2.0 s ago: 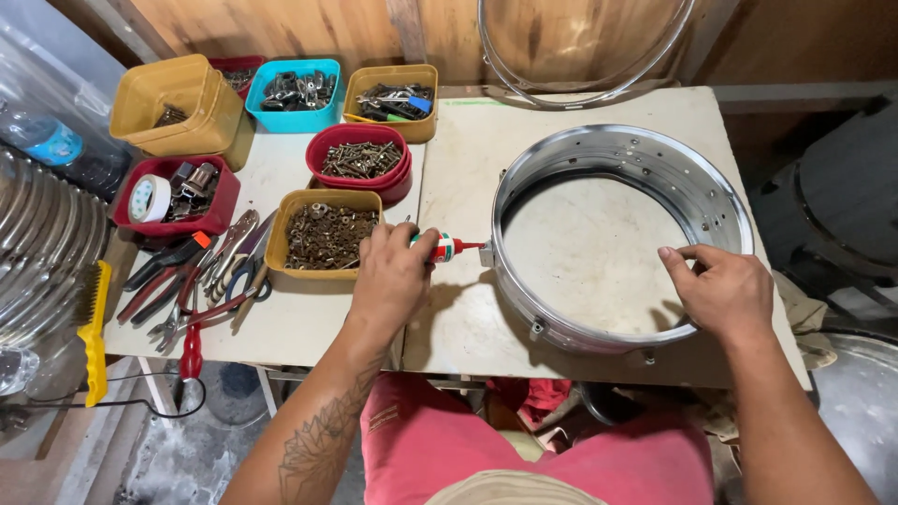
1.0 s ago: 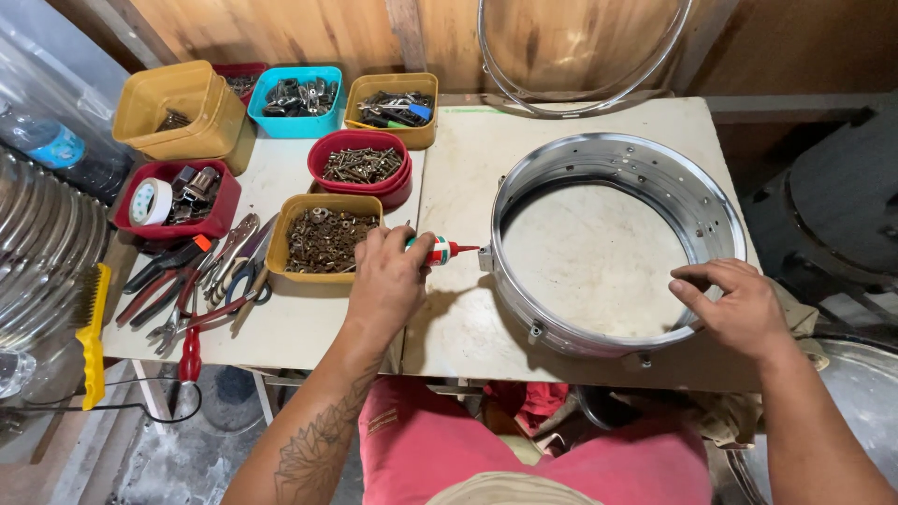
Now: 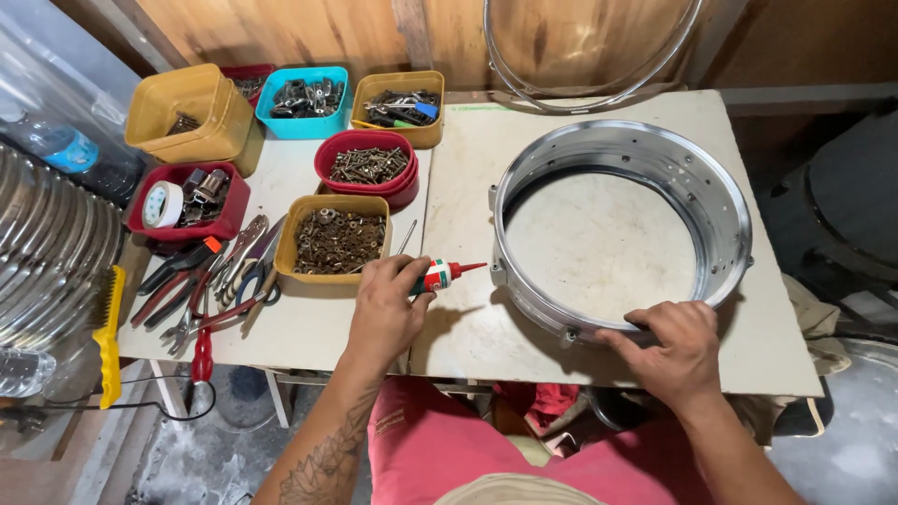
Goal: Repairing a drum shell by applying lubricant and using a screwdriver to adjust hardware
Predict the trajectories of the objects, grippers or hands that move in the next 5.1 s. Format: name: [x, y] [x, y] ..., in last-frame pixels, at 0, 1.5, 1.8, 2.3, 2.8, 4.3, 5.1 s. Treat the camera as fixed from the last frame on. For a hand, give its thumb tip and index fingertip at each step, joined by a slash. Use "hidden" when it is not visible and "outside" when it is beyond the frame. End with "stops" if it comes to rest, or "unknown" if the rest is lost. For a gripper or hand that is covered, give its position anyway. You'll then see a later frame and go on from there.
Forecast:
silver metal drum shell: [620, 234] [622, 234] [627, 234] [620, 221] [618, 219] [617, 219] [589, 217]
left hand: [431, 296]/[429, 261] [432, 292]/[419, 256] [427, 302]/[412, 267] [442, 310]/[430, 273] [447, 298]/[443, 263] [438, 300]/[422, 265] [431, 307]/[425, 272]
right hand: [599, 333]/[628, 322] [673, 321]/[688, 309] [664, 351]/[679, 320] [567, 310]/[594, 300] [567, 319]/[588, 297] [673, 313]/[686, 286] [553, 306]/[578, 298]

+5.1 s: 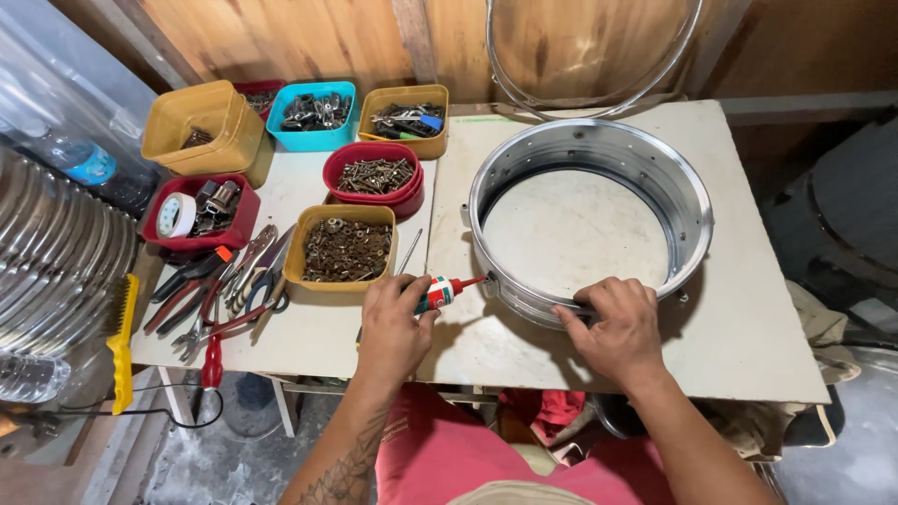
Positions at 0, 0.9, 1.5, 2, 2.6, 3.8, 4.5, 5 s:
small lubricant bottle with red nozzle: [434, 295] [439, 286] [420, 289] [445, 297] [463, 293] [442, 291] [463, 295] [470, 287]
left hand: [436, 313]/[430, 279] [435, 308]/[438, 276] [429, 306]/[409, 270] [451, 315]/[440, 280] [458, 316]/[462, 281] [444, 310]/[435, 275] [462, 316]/[460, 280] [464, 308]/[470, 277]
right hand: [556, 312]/[581, 303] [559, 313]/[581, 303] [645, 316]/[652, 287] [583, 312]/[600, 305] [582, 311]/[600, 304] [666, 311]/[672, 280] [581, 302]/[598, 295] [580, 301]/[597, 294]

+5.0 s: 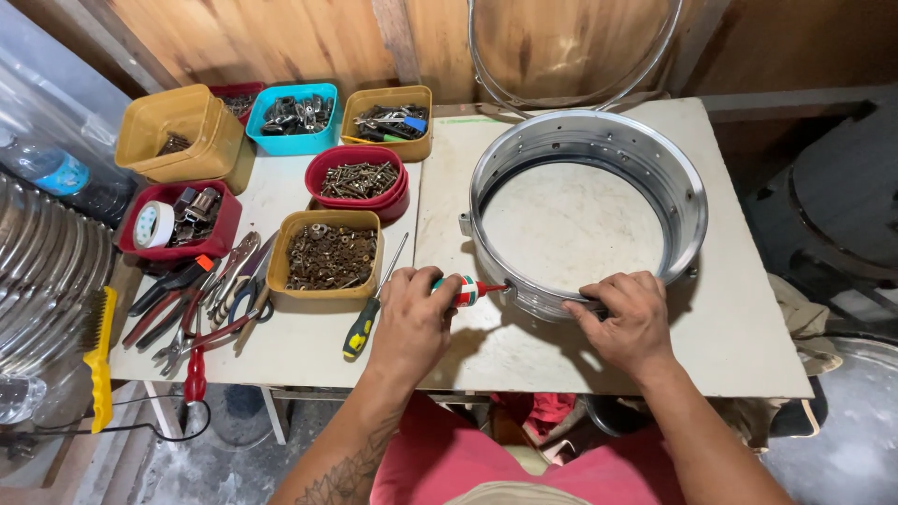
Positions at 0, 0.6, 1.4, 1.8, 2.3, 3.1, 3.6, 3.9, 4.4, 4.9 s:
silver metal drum shell: [588, 217] [588, 216] [564, 223] stops
small lubricant bottle with red nozzle: [457, 292] [427, 297] [428, 311] [414, 309] [389, 324] [410, 319] [413, 335] [411, 325] [413, 310] [432, 312]
left hand: [452, 313]/[457, 282] [434, 314]/[417, 279] [431, 329]/[421, 295] [426, 328]/[407, 292] [405, 339]/[381, 305] [421, 334]/[407, 302] [426, 352]/[409, 317] [425, 341]/[403, 308] [428, 325]/[408, 292] [435, 330]/[425, 296]
right hand: [568, 304]/[585, 296] [667, 294]/[668, 267] [545, 312]/[558, 301] [524, 309]/[541, 298] [484, 277]/[514, 290] [883, 387]/[874, 411] [706, 417]/[713, 376] [718, 402]/[723, 364] [750, 424]/[779, 419] [864, 294]/[878, 291]

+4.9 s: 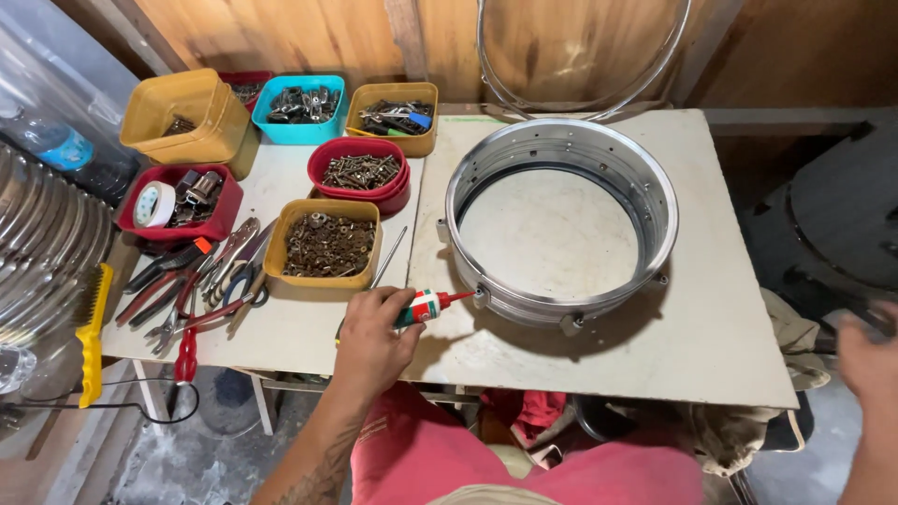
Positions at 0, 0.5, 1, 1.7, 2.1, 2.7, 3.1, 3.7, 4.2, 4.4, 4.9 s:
small lubricant bottle with red nozzle: [418, 309] [429, 293] [423, 295] [419, 306] [436, 303] [439, 294] [438, 295] [421, 297] [395, 298] [408, 300] [424, 287]
left hand: [420, 327]/[412, 292] [421, 313]/[429, 284] [418, 316]/[421, 284] [422, 325]/[414, 291] [434, 322]/[432, 289] [433, 310]/[438, 286] [434, 313]/[438, 288] [422, 318]/[416, 284] [409, 314]/[388, 280] [417, 318]/[401, 283] [425, 307]/[420, 274]
right hand: [845, 315]/[859, 313] [616, 283]/[620, 259] [605, 304]/[611, 283] [539, 272]/[557, 256] [592, 243]/[598, 237] [594, 242]/[597, 241] [590, 244]/[595, 242] [604, 290]/[616, 269] [512, 282]/[534, 273] [550, 258]/[562, 249] [568, 257]/[574, 258]

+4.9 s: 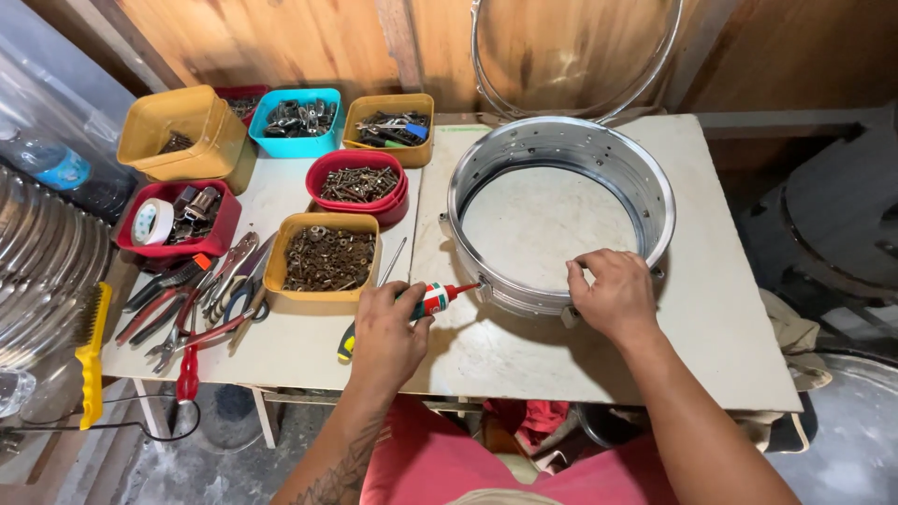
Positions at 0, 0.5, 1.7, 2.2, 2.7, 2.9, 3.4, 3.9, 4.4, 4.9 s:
silver metal drum shell: [561, 216] [560, 216] [563, 220] [564, 220] [562, 219] [563, 219] [562, 222] [562, 222] [556, 236] [555, 236]
small lubricant bottle with red nozzle: [428, 300] [429, 299] [431, 312] [439, 304] [421, 305] [398, 305] [400, 311] [381, 321] [386, 323] [416, 337]
left hand: [429, 320]/[424, 287] [429, 320]/[427, 290] [434, 331]/[426, 298] [437, 324]/[438, 292] [428, 322]/[419, 289] [414, 320]/[391, 288] [417, 323]/[392, 295] [394, 330]/[374, 307] [397, 332]/[378, 309] [421, 357]/[411, 322]
right hand: [570, 266]/[576, 267] [570, 267]/[576, 268] [541, 319]/[537, 289] [546, 320]/[537, 289] [574, 300]/[568, 278] [615, 286]/[613, 268] [604, 272]/[606, 267] [606, 306]/[611, 277] [523, 333]/[538, 314] [538, 350]/[542, 315]

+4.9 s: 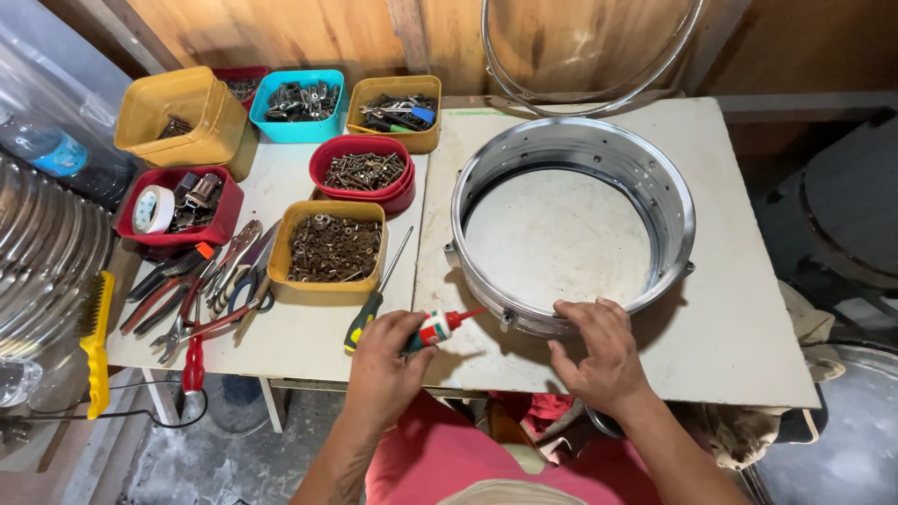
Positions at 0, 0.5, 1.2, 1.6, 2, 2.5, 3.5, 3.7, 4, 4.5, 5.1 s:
silver metal drum shell: [572, 227] [575, 228] [575, 231] [574, 230] [567, 231] [561, 226] [557, 226] [559, 228] [558, 226] [637, 222] [655, 214]
small lubricant bottle with red nozzle: [428, 331] [451, 330] [462, 322] [439, 330] [412, 330] [361, 307] [263, 314] stops
left hand: [432, 351]/[422, 314] [449, 349]/[450, 316] [440, 337]/[462, 312] [437, 349]/[435, 313] [422, 349]/[408, 310] [377, 320]/[347, 292] [286, 331]/[236, 325] [301, 347]/[268, 339] [352, 337]/[336, 321] [400, 321]/[388, 304] [574, 317]/[572, 284]
right hand: [553, 344]/[558, 309] [557, 344]/[558, 311] [565, 348]/[564, 306] [647, 309]/[642, 277] [610, 318]/[619, 284] [547, 320]/[573, 297] [567, 317]/[579, 299] [567, 320]/[581, 297] [570, 317]/[581, 295] [759, 232]/[755, 229] [723, 346]/[723, 334]

